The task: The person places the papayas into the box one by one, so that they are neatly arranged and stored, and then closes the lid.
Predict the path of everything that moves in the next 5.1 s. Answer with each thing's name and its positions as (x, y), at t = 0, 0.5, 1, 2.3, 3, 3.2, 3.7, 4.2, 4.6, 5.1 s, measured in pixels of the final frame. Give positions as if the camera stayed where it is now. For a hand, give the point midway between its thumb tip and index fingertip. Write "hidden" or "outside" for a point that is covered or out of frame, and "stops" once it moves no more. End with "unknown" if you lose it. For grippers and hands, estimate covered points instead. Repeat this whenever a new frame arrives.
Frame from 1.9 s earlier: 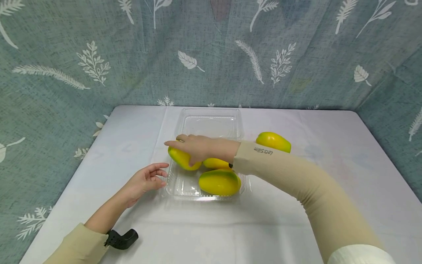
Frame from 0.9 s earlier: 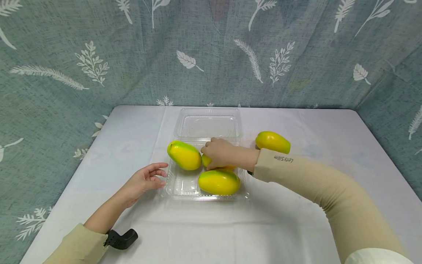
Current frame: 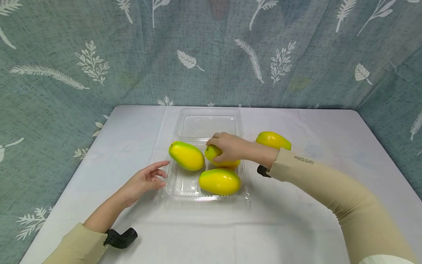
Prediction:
right hand: (203, 152) (204, 152) (204, 152) (199, 153) (212, 152) (214, 162) (233, 158) (259, 141) (269, 140) (268, 142)

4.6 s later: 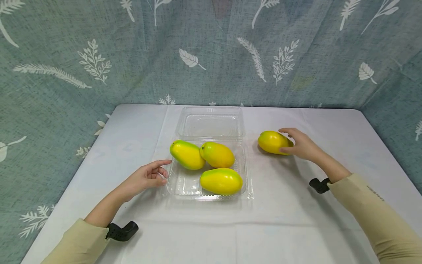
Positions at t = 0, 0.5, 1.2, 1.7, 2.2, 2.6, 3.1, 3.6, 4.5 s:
yellow-green papaya: (276, 143) (275, 142) (279, 144) (272, 137) (248, 141) (225, 151) (206, 160) (192, 174) (183, 178)
right hand: (271, 140) (270, 141) (274, 137) (270, 127) (244, 130) (218, 140) (193, 152) (176, 166) (168, 173)

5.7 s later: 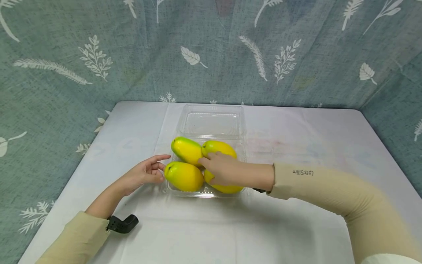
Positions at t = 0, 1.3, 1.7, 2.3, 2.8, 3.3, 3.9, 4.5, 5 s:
right hand: (196, 173) (214, 178) (212, 174) (212, 178) (212, 177) (225, 155) (241, 125) (238, 127) (237, 129)

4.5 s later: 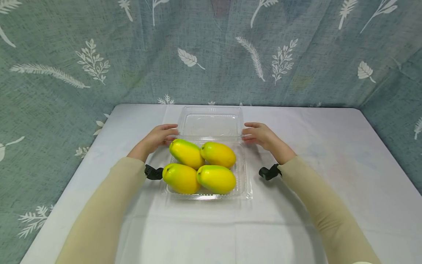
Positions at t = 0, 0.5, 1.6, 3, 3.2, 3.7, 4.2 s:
left hand: (170, 128) (171, 128) (159, 102) (142, 172) (145, 186) (155, 198) (159, 198)
right hand: (236, 128) (235, 129) (243, 108) (247, 167) (245, 174) (242, 185) (241, 188)

